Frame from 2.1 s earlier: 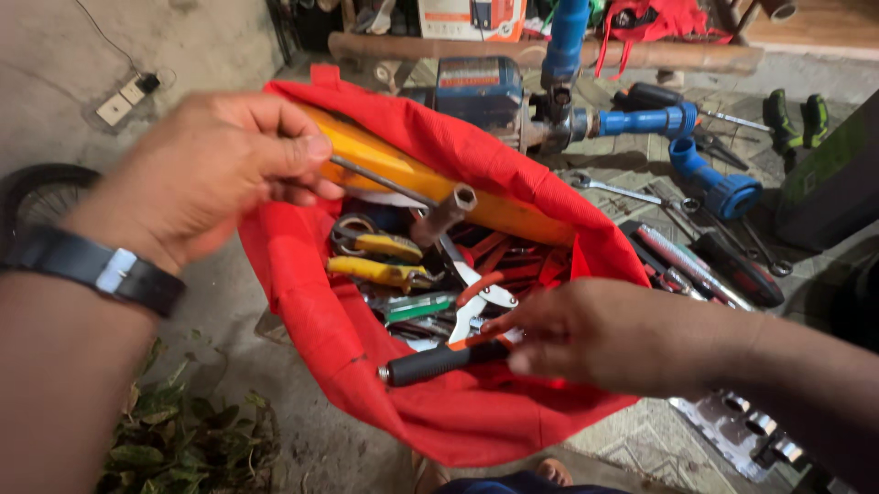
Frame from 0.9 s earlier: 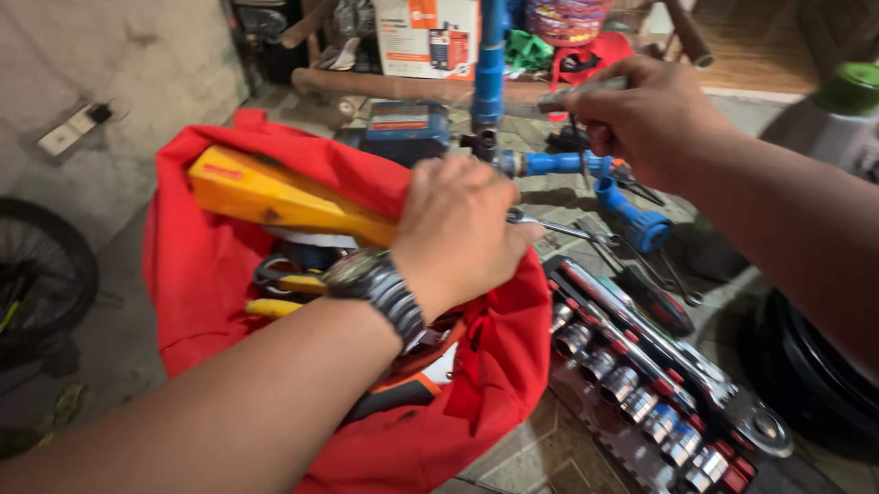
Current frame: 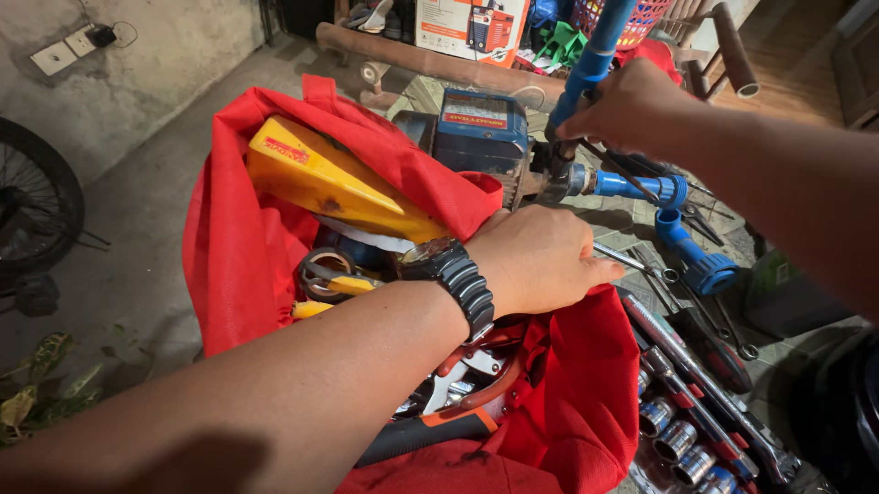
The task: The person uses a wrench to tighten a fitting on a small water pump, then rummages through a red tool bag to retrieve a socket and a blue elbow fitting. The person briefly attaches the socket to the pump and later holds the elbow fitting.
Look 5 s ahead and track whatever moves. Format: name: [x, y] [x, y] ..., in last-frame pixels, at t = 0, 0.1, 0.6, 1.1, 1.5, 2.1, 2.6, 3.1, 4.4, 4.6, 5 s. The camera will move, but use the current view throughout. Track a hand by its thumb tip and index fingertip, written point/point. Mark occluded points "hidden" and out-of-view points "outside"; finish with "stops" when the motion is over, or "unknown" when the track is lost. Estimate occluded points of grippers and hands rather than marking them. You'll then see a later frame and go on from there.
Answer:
T-handle socket wrench: [588, 143] [587, 141] [583, 147] [615, 136] [590, 166] [583, 126] [626, 127] [607, 123] [585, 133] [592, 155] [598, 137]
left hand: [619, 275]/[572, 279] [619, 272]/[574, 273] [617, 271]/[572, 267] [606, 178]/[572, 155] [606, 140]/[582, 170] [599, 229]/[571, 239] [586, 181]/[575, 180] [595, 184]/[577, 201] [596, 147]/[590, 151] [598, 132]/[584, 156] [624, 140]/[583, 192]
right hand: [565, 136]/[592, 132] [565, 135]/[588, 130] [560, 143]/[600, 137] [589, 147]/[588, 159] [589, 190]/[583, 149] [575, 137]/[587, 137] [626, 107]/[615, 127] [599, 115]/[607, 137] [603, 129]/[595, 154] [610, 170]/[597, 154] [600, 180]/[593, 177]

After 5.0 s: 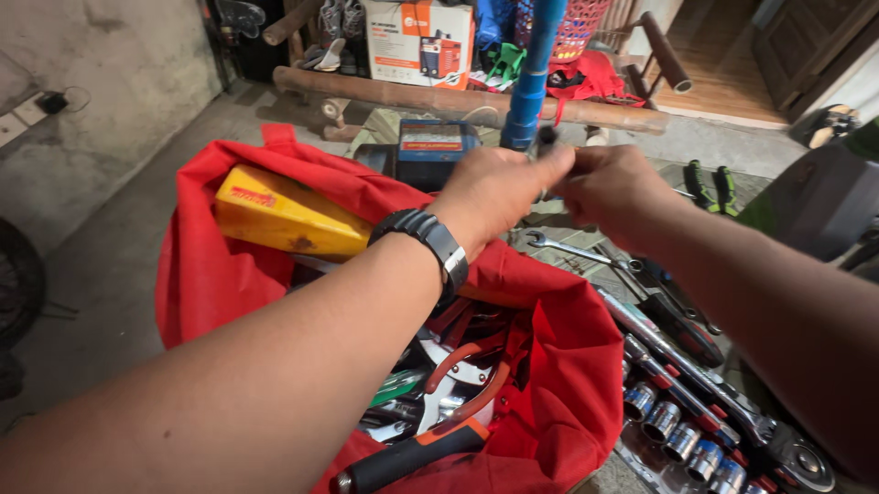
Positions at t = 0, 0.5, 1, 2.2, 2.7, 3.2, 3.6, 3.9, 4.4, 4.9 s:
T-handle socket wrench: [547, 148] [538, 140] [530, 144] [527, 150] [518, 124] [384, 313] [439, 225] [447, 237] [507, 166] [521, 217]
red fabric tool bag: [390, 327] [390, 327] [390, 327] [390, 327] [390, 327] [384, 336] [388, 324] [393, 326] [393, 332] [414, 313]
locking pliers with black and orange handle: [429, 442] [429, 442] [429, 442] [429, 442] [429, 442] [408, 455] [426, 443] [436, 436] [454, 439] [454, 373]
left hand: [568, 151]/[541, 201] [480, 144]/[475, 145] [539, 128]/[555, 109] [531, 139]/[557, 112] [423, 189]/[406, 217] [395, 492]/[347, 483] [391, 449]/[347, 435] [408, 440]/[401, 435] [452, 418]/[445, 386] [430, 394]/[455, 337]
right hand: [557, 187]/[550, 185] [555, 162]/[547, 162] [554, 156]/[550, 155] [536, 165]/[544, 185] [556, 147]/[547, 170] [429, 325]/[426, 324] [474, 246]/[468, 256] [489, 246]/[502, 270] [558, 189]/[545, 216] [555, 245]/[539, 251]

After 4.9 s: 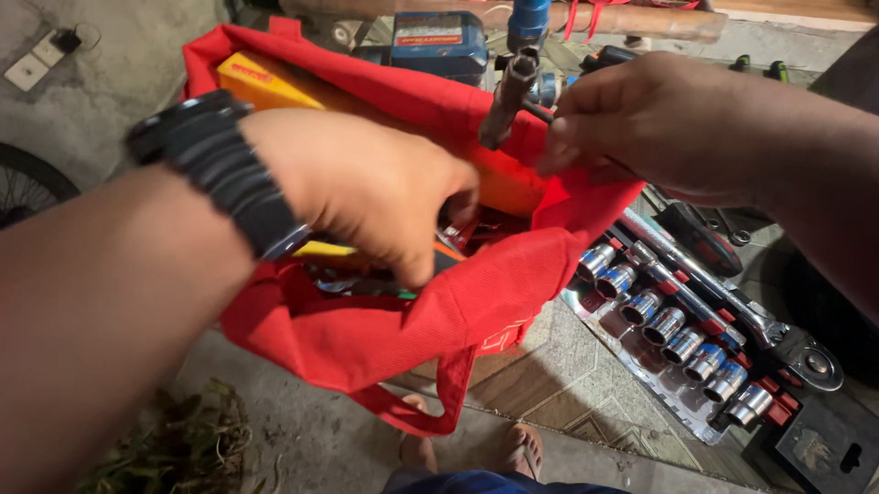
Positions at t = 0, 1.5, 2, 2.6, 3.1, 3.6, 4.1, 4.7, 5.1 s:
T-handle socket wrench: [511, 100] [431, 258] [417, 222] [422, 239] [422, 239] hidden hidden hidden hidden
red fabric tool bag: [412, 220] [407, 234] [400, 247] [411, 246] [407, 235] [417, 232] [420, 236] [405, 243] [408, 237]
locking pliers with black and orange handle: [439, 254] [406, 151] stops
left hand: [417, 274]/[446, 229] [431, 283]/[394, 289] [423, 435]/[380, 455] [408, 435]/[373, 448] [408, 329]/[388, 334] [422, 291]/[431, 250] [461, 291]/[439, 236] [455, 351]/[458, 352] [440, 300]/[410, 285]
right hand: [549, 130]/[534, 142] [572, 296]/[590, 297] [452, 242]/[473, 234] [477, 370]/[503, 350] [538, 364]/[569, 370] [545, 328]/[536, 333] [524, 316]/[519, 323] [503, 304]/[494, 277] [511, 336]/[498, 326]

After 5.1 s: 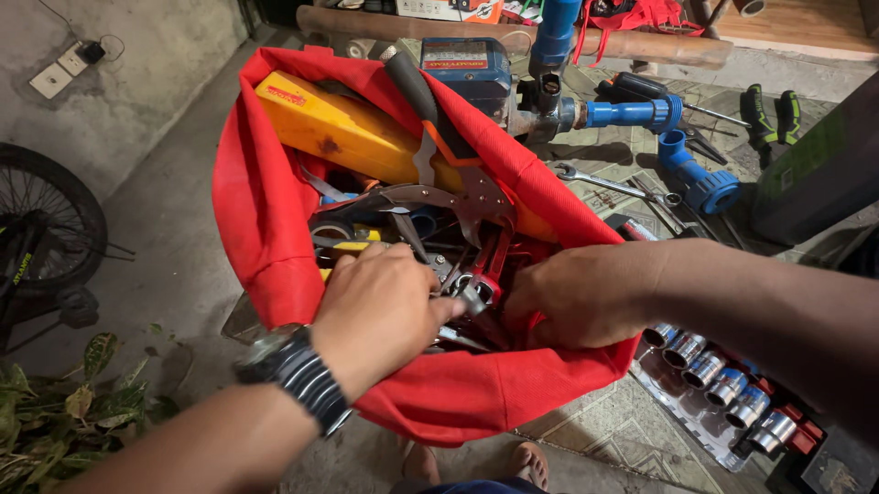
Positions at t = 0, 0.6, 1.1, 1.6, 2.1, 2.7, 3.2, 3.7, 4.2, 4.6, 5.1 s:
yellow and grey handled pliers: [350, 258] [350, 258] [350, 258] [419, 297] [466, 333] [465, 339] [475, 345] [472, 348] [443, 349] stops
roll of black tape: [330, 235] [330, 235] [330, 235] [330, 235] [330, 235] [330, 235] [330, 235] [330, 235] [330, 235] [320, 255] [322, 277]
left hand: [460, 311]/[430, 295] [449, 350]/[432, 336] [360, 266]/[355, 237] [362, 188]/[367, 222] [366, 319]/[385, 298] [371, 347]/[378, 305] [371, 367]/[366, 365] [360, 388]/[360, 390] [357, 303]/[324, 300] [363, 298]/[351, 281] [361, 351]/[366, 339]
right hand: [532, 350]/[515, 339] [464, 208]/[477, 177] [461, 251]/[466, 223] [449, 321]/[447, 275] [527, 348]/[470, 296] [522, 358]/[448, 297] [520, 356]/[450, 305] [536, 308]/[457, 289] [426, 302]/[425, 281] [428, 313]/[420, 280] [423, 318]/[387, 248]

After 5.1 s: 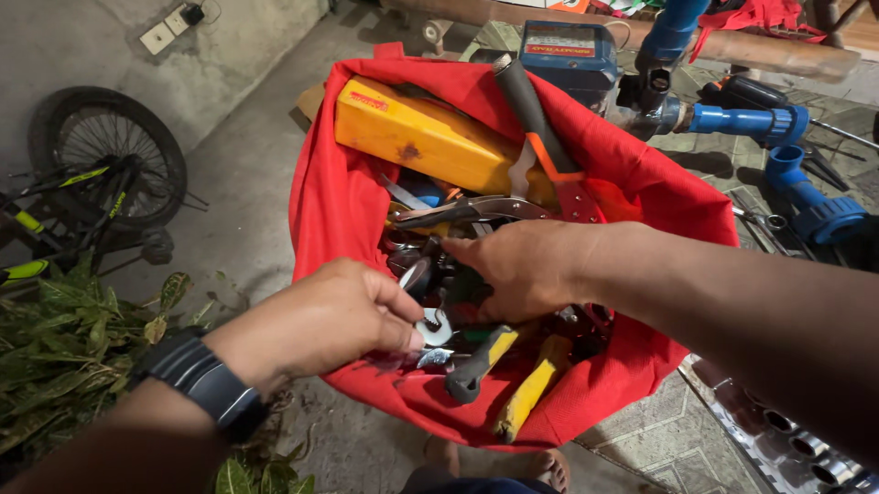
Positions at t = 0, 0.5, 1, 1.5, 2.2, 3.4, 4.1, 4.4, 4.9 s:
roll of black tape: [416, 279] [424, 286] [392, 252] [478, 346] stops
left hand: [418, 344]/[422, 331] [428, 326]/[406, 308] [398, 254]/[381, 271] [475, 300]/[486, 268] [481, 271]/[474, 264] [453, 296]/[461, 276] [483, 328]/[463, 319] [451, 288]/[439, 293] [396, 265]/[386, 239]
right hand: [481, 319]/[449, 241] [487, 328]/[499, 323] [482, 318]/[507, 325] [497, 317]/[486, 315] [495, 329]/[493, 328] [514, 338]/[484, 331] [523, 355]/[487, 343] [521, 356]/[498, 338] [508, 331]/[491, 312]

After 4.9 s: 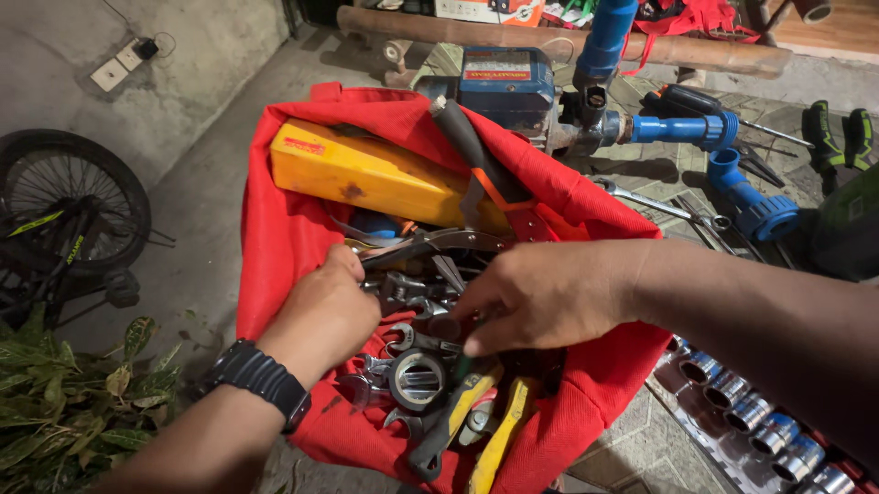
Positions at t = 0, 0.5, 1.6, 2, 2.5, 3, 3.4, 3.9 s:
locking pliers with black and orange handle: [485, 203] [477, 188] [455, 265] [469, 254] [469, 284] [449, 303] [412, 269] [370, 275]
left hand: [364, 293]/[352, 267] [413, 359]/[406, 347] [421, 248]/[416, 228] [365, 170]/[420, 233] [422, 178]/[500, 303] [466, 241]/[484, 301] [353, 195]/[429, 280] [277, 187]/[414, 296]
right hand: [472, 357]/[458, 337] [436, 288]/[410, 228] [491, 273]/[463, 208] [482, 261]/[468, 227] [513, 305]/[506, 257] [505, 324]/[482, 256] [511, 323]/[497, 187] [509, 300]/[494, 263]

